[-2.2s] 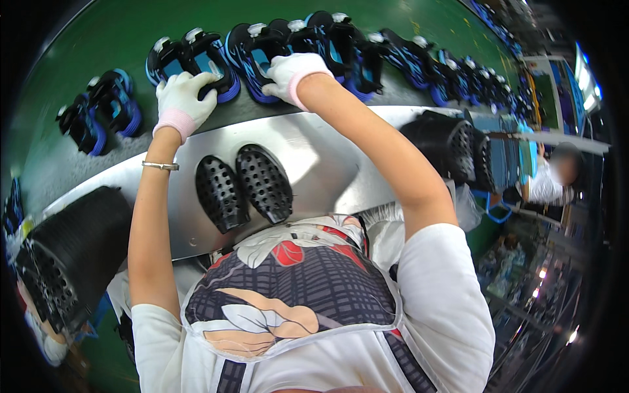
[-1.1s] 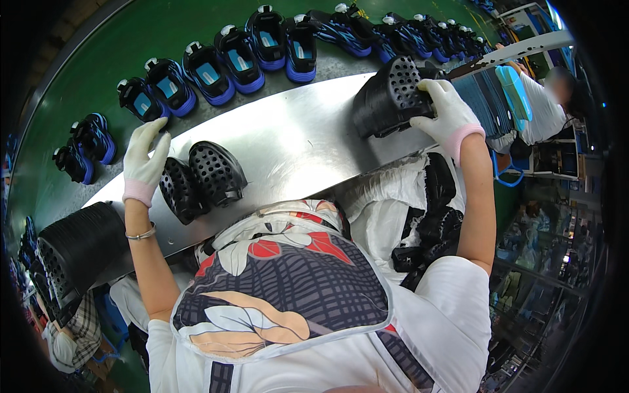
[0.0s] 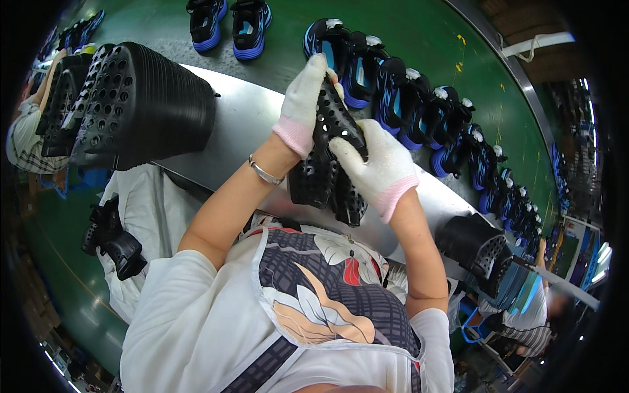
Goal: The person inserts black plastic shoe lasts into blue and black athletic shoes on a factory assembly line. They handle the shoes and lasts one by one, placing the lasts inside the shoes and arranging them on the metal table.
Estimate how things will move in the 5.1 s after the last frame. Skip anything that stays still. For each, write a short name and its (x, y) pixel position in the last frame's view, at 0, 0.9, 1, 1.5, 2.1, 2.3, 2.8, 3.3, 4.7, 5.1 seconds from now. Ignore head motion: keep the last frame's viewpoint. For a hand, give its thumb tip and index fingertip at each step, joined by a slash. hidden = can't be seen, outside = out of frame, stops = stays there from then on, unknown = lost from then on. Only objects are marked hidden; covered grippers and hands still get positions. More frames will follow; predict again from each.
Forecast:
black perforated plastic shoe last: (336, 120) (329, 53) hidden hidden hidden hidden hidden hidden hidden hidden
black perforated plastic shoe last: (512, 270) (512, 270) (512, 270) (512, 270) (512, 270) (512, 270) (512, 270) (518, 282) (320, 70) (331, 49)
blue and black athletic shoe: (326, 47) (323, 51) (319, 55) (314, 52) (309, 45) (298, 48) (261, 37) stops
blue and black athletic shoe: (363, 69) (363, 69) (363, 69) (363, 69) (363, 69) (363, 69) (363, 69) (363, 69) (363, 69) (316, 38)
left hand: (315, 57)/(336, 79) (335, 97)/(334, 85) (332, 103)/(329, 91) (326, 97)/(325, 96) (311, 88)/(309, 83) (310, 77)/(306, 67) (295, 72)/(300, 47) (315, 85)/(323, 63) (330, 64)/(330, 74) (320, 76)/(321, 64)
right hand: (335, 144)/(356, 136) (335, 61)/(355, 65) (336, 68)/(343, 67) (339, 73)/(339, 68) (322, 82)/(323, 81) (424, 152)/(425, 147) (487, 292)/(498, 284) (488, 295)/(500, 286) (327, 90)/(346, 98) (344, 44)/(369, 64)

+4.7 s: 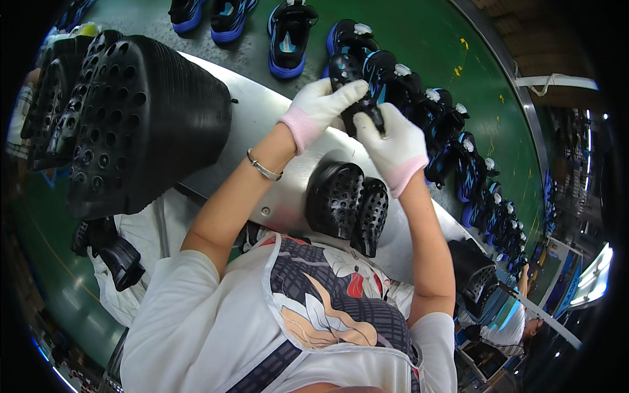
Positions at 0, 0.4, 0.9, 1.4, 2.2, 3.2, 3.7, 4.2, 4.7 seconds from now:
black perforated plastic shoe last: (354, 93) (368, 72) (344, 46) hidden hidden hidden hidden hidden hidden
black perforated plastic shoe last: (487, 280) (487, 280) (487, 280) (487, 280) (487, 280) (483, 274) (408, 205) (353, 124) (357, 68)
blue and black athletic shoe: (349, 41) (341, 46) (337, 44) (331, 40) (291, 30) stops
blue and black athletic shoe: (379, 75) (379, 75) (379, 75) (379, 75) (379, 75) (379, 75) (379, 75) (379, 75) (339, 53)
left hand: (364, 88)/(359, 94) (346, 92)/(349, 80) (340, 91)/(338, 84) (336, 88)/(329, 84) (337, 99)/(339, 82) (335, 101)/(336, 75) (411, 129)/(421, 147) (337, 62)/(351, 80) (354, 101)/(350, 91)
right hand: (359, 116)/(373, 125) (381, 69)/(401, 93) (339, 53)/(354, 62) (329, 49)/(342, 49) (485, 266)/(486, 258) (465, 290)/(483, 279) (403, 234)/(425, 193) (353, 142)/(371, 145) (375, 76)/(391, 79)

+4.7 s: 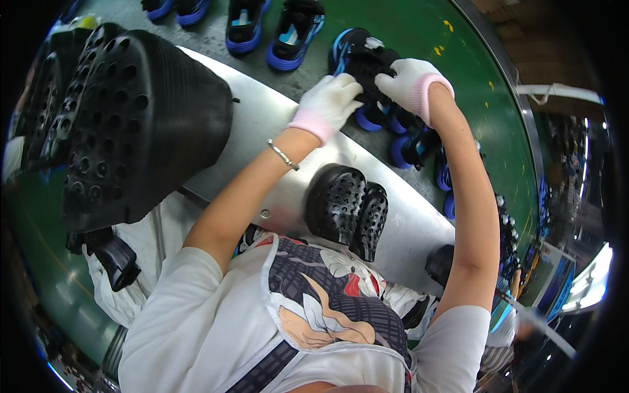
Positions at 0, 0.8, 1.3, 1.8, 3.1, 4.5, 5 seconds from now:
black perforated plastic shoe last: hidden hidden hidden hidden (492, 296) (386, 88) (375, 82)
blue and black athletic shoe: (348, 55) (343, 54) (336, 48) (316, 40) hidden (291, 31) (291, 31)
blue and black athletic shoe: (374, 108) (374, 108) (374, 108) (374, 108) (374, 108) (374, 108) (346, 48)
left hand: (360, 105)/(357, 94) (352, 103)/(353, 92) (338, 96)/(339, 90) (305, 70)/(310, 57) (343, 96)/(348, 83) (360, 96)/(345, 72) (352, 99)/(350, 85)
right hand: (384, 81)/(399, 85) (354, 59)/(372, 61) (352, 59)/(357, 60) (462, 212)/(461, 205) (473, 316)/(488, 314) (393, 114)/(400, 116) (392, 100)/(404, 108)

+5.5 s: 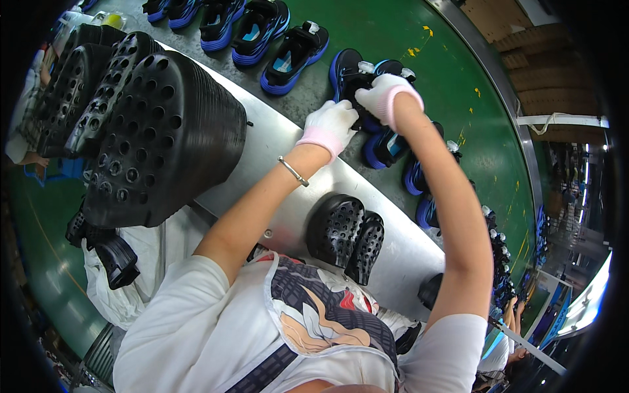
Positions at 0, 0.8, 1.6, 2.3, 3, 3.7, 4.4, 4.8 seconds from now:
black perforated plastic shoe last: (471, 312) (471, 312) (471, 312) (471, 312) (470, 307) (409, 250) (377, 144) (369, 102)
blue and black athletic shoe: (346, 77) (332, 69) (293, 53) stops
blue and black athletic shoe: (389, 75) (389, 75) (380, 117) (358, 104) (357, 110) (354, 94) (354, 94) (352, 90)
blue and black athletic shoe: (387, 143) (387, 143) (405, 138) (387, 121) stops
left hand: (354, 125)/(351, 118) (345, 120)/(331, 109) (369, 145)/(367, 134) (350, 133)/(350, 109) (349, 139)/(354, 119) (413, 177)/(418, 182) (349, 136)/(348, 123) (358, 140)/(356, 132)
right hand: (362, 94)/(375, 99) (337, 81)/(341, 79) (384, 164)/(393, 157) (445, 307)/(460, 300) (444, 305)/(463, 296) (391, 262)/(416, 227) (375, 156)/(391, 158) (371, 113)/(388, 116)

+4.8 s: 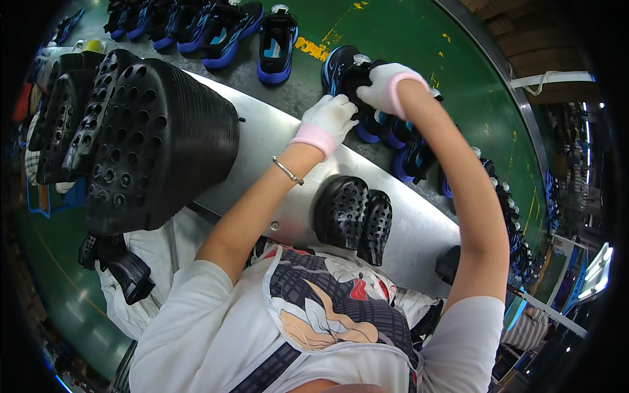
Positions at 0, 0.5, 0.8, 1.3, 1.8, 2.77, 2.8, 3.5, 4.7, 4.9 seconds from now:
black perforated plastic shoe last: (496, 289) (496, 289) (496, 289) (496, 289) (496, 289) (498, 253) (491, 241) (348, 127) hidden hidden
blue and black athletic shoe: (341, 73) (335, 73) (332, 72) (320, 72) (298, 62) (281, 56) stops
blue and black athletic shoe: (381, 98) (381, 98) (381, 98) (381, 98) (381, 98) (381, 98) (381, 98) (381, 98) (334, 61) (328, 59)
left hand: (354, 122)/(351, 114) (350, 124)/(338, 121) (347, 124)/(334, 119) (321, 108)/(318, 99) (303, 76)/(302, 59) (386, 131)/(383, 114) (394, 141)/(392, 122) (352, 108)/(359, 110) (343, 109)/(333, 105) (337, 107)/(325, 105)
right hand: (363, 92)/(381, 94) (352, 98)/(352, 92) (351, 91)/(348, 86) (356, 127)/(359, 128) (484, 305)/(489, 301) (484, 284)/(499, 275) (478, 276)/(493, 266) (351, 153)/(370, 151) (330, 76)/(344, 80) (325, 75)/(338, 78)

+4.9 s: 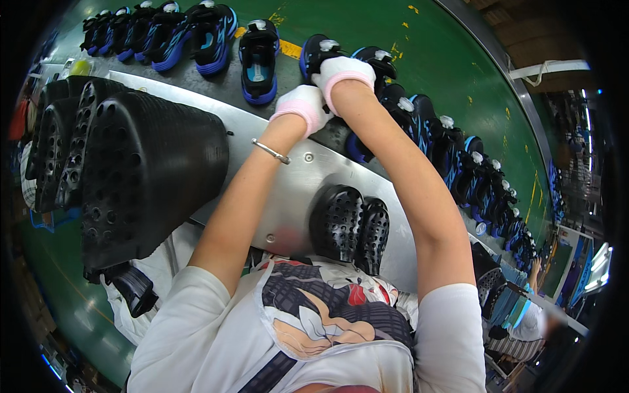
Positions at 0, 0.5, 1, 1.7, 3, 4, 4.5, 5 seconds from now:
black perforated plastic shoe last: (489, 283) (489, 283) (489, 283) (489, 283) (493, 279) (339, 145) (353, 95) hidden
blue and black athletic shoe: (318, 61) (315, 57) (269, 49) stops
blue and black athletic shoe: (375, 65) (375, 65) (355, 75) (348, 91) (340, 83) (340, 83) (334, 71) (329, 71)
blue and black athletic shoe: (400, 130) (400, 130) (380, 118) (380, 111) (380, 111) (380, 111) (380, 111) hidden
left hand: (330, 111)/(318, 108) (324, 101)/(314, 94) (351, 110)/(347, 96) (348, 118)/(339, 103) (332, 116)/(332, 95) (324, 96)/(332, 101) (348, 134)/(347, 118) (351, 126)/(339, 118)
right hand: (316, 77)/(330, 79) (321, 74)/(325, 75) (368, 149)/(374, 141) (489, 276)/(493, 271) (472, 288)/(490, 276) (343, 160)/(370, 155) (368, 103)/(385, 99) (347, 100)/(348, 94)

